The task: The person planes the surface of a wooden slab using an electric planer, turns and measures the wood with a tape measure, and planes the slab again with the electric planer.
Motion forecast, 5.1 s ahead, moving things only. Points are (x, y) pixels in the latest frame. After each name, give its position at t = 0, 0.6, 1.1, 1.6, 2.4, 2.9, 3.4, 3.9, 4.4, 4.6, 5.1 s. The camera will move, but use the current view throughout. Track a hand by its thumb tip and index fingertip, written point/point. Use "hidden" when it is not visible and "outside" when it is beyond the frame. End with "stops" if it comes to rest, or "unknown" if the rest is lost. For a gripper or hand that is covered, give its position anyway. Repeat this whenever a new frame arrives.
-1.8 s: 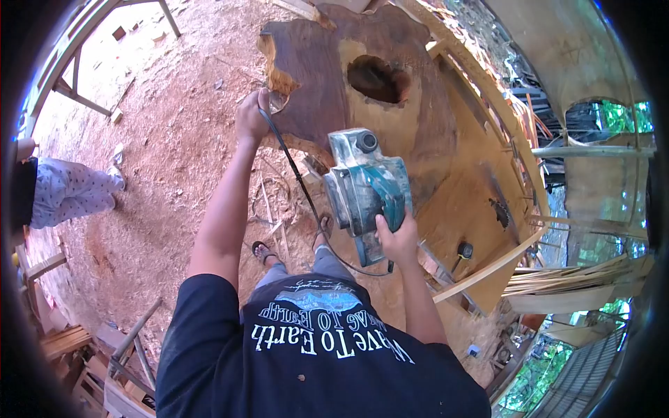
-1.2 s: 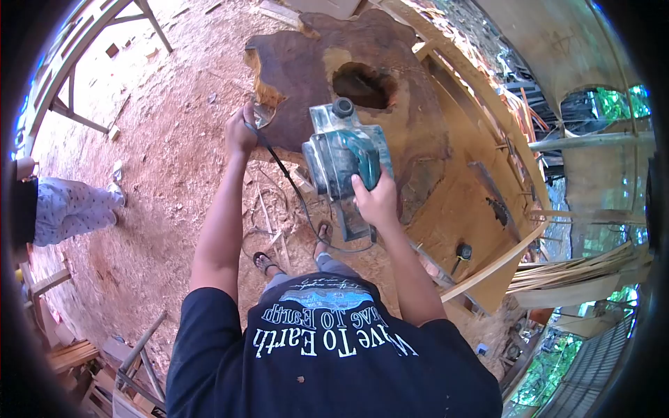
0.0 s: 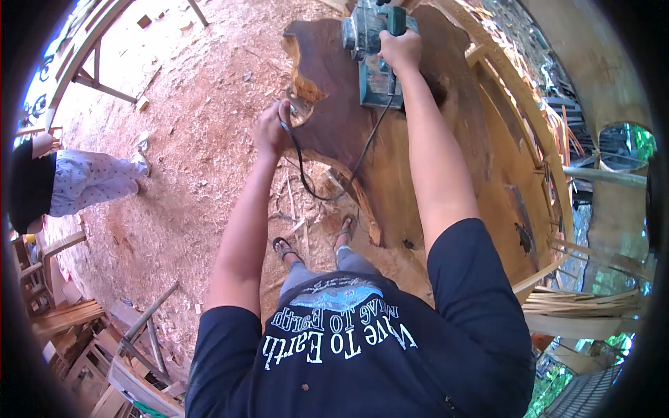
teal and silver electric planer: (378, 42) (375, 22) (384, 214) (385, 210) (380, 63) (380, 22) (379, 64) (386, 256) (373, 182) (372, 162) (371, 77)
right hand: (384, 34)/(388, 38) (377, 10)/(381, 21) (386, 237)/(396, 229) (389, 234)/(398, 226) (382, 57)/(384, 59) (382, 11)/(387, 15) (383, 41)/(385, 62) (398, 289)/(403, 278) (387, 193)/(387, 196) (383, 165)/(387, 171) (374, 58)/(381, 72)

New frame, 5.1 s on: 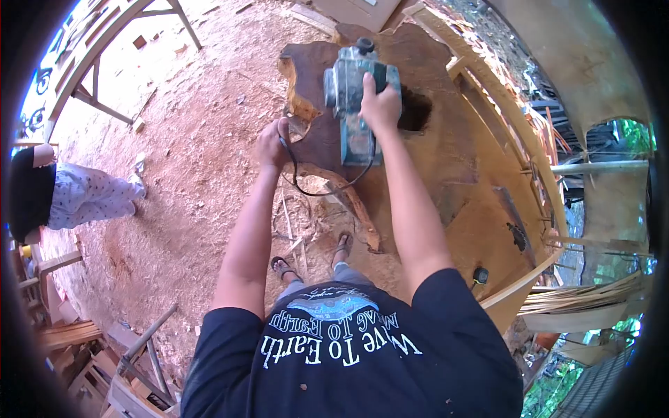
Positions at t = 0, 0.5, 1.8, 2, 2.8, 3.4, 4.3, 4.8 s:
teal and silver electric planer: (362, 94) (360, 54) (369, 197) (365, 178) (356, 67) (379, 135) (421, 194) (437, 126)
left hand: (284, 118)/(284, 127) (281, 119)/(282, 129) (280, 121)/(282, 129) (280, 121)/(283, 130) (278, 119)/(279, 131) (275, 116)/(277, 131) (298, 118)/(288, 131) (293, 117)/(288, 126)
right hand: (364, 76)/(370, 89) (361, 37)/(366, 47) (375, 218)/(383, 210) (370, 193)/(379, 186) (354, 53)/(363, 58) (385, 125)/(388, 130) (439, 191)/(435, 198) (459, 116)/(453, 128)

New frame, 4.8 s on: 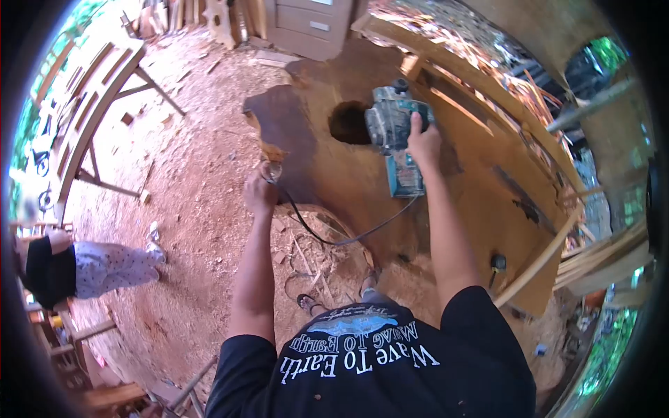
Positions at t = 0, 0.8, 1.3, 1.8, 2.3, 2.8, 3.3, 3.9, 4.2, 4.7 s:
teal and silver electric planer: (399, 131) (402, 135) (416, 227) (401, 150) (379, 99) (402, 205) (391, 204) (384, 157) (375, 118) (371, 95)
right hand: (415, 113)/(417, 127) (406, 127)/(420, 130) (420, 238)/(429, 235) (411, 149)/(416, 149) (387, 87)/(393, 89) (411, 212)/(416, 207) (400, 211)/(409, 206) (392, 153)/(398, 156) (383, 112)/(392, 113) (376, 79)/(390, 76)

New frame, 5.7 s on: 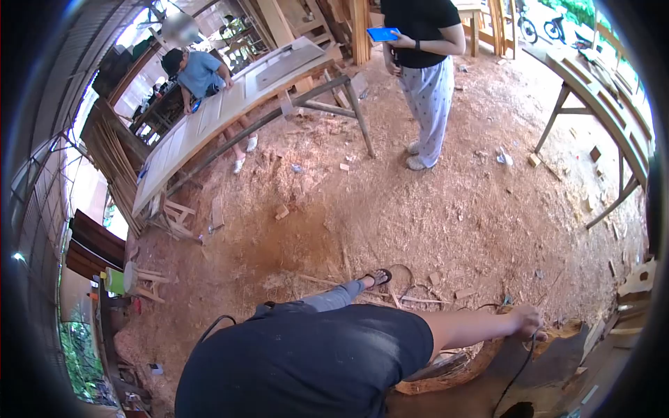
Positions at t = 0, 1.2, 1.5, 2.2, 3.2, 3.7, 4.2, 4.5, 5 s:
right hand: (555, 376)/(551, 379) (562, 348)/(560, 353) (565, 343)/(563, 348) (557, 363)/(555, 368) outside outside outside outside outside

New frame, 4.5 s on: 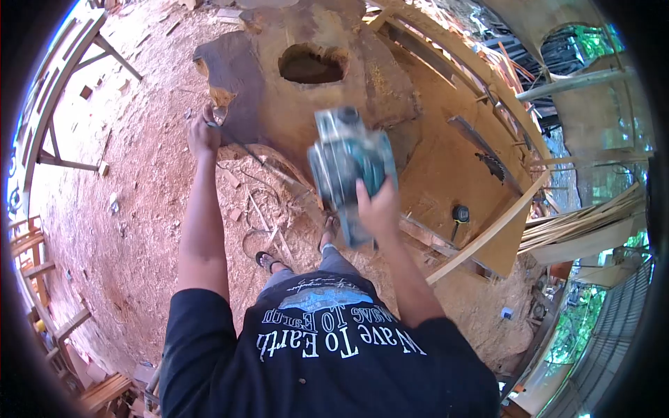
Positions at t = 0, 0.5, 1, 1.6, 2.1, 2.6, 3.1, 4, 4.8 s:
teal and silver electric planer: (351, 171) (357, 145) (356, 78) (354, 48) (357, 187) (353, 105) (346, 51) (352, 152) (322, 121)
right hand: (358, 183)/(374, 173) (364, 149)/(381, 145) (366, 75)/(380, 75) (358, 39)/(365, 45) (359, 205)/(368, 197) (362, 105)/(370, 106) (354, 38)/(361, 42) (359, 164)/(366, 163) (333, 120)/(342, 120)

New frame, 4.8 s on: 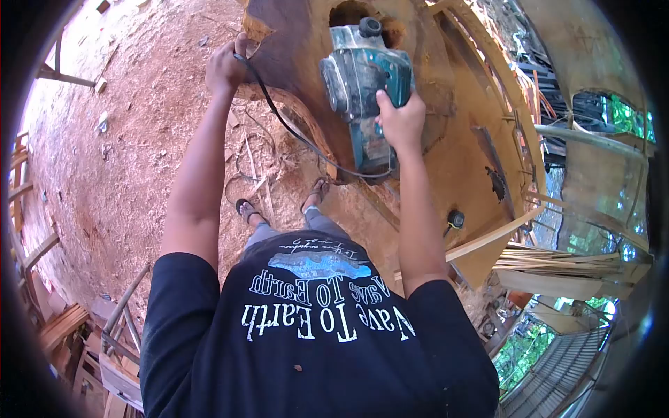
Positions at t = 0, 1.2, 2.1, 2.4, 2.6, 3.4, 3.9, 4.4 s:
teal and silver electric planer: (367, 89) (380, 180) (414, 47) (399, 140) (386, 203) (423, 92) (430, 34) (416, 65)
left hand: (243, 35)/(237, 48) (247, 39)/(240, 52) (244, 34)/(236, 47) (243, 35)/(237, 45) (239, 40)/(236, 46) (241, 37)/(237, 46) (235, 40)/(230, 56) (229, 38)/(230, 56)
right hand: (380, 92)/(387, 95) (386, 196)/(394, 192) (428, 36)/(425, 49) (416, 151)/(410, 154) (399, 224)/(397, 220) (449, 86)/(438, 100) (445, 25)/(447, 39) (421, 62)/(425, 68)

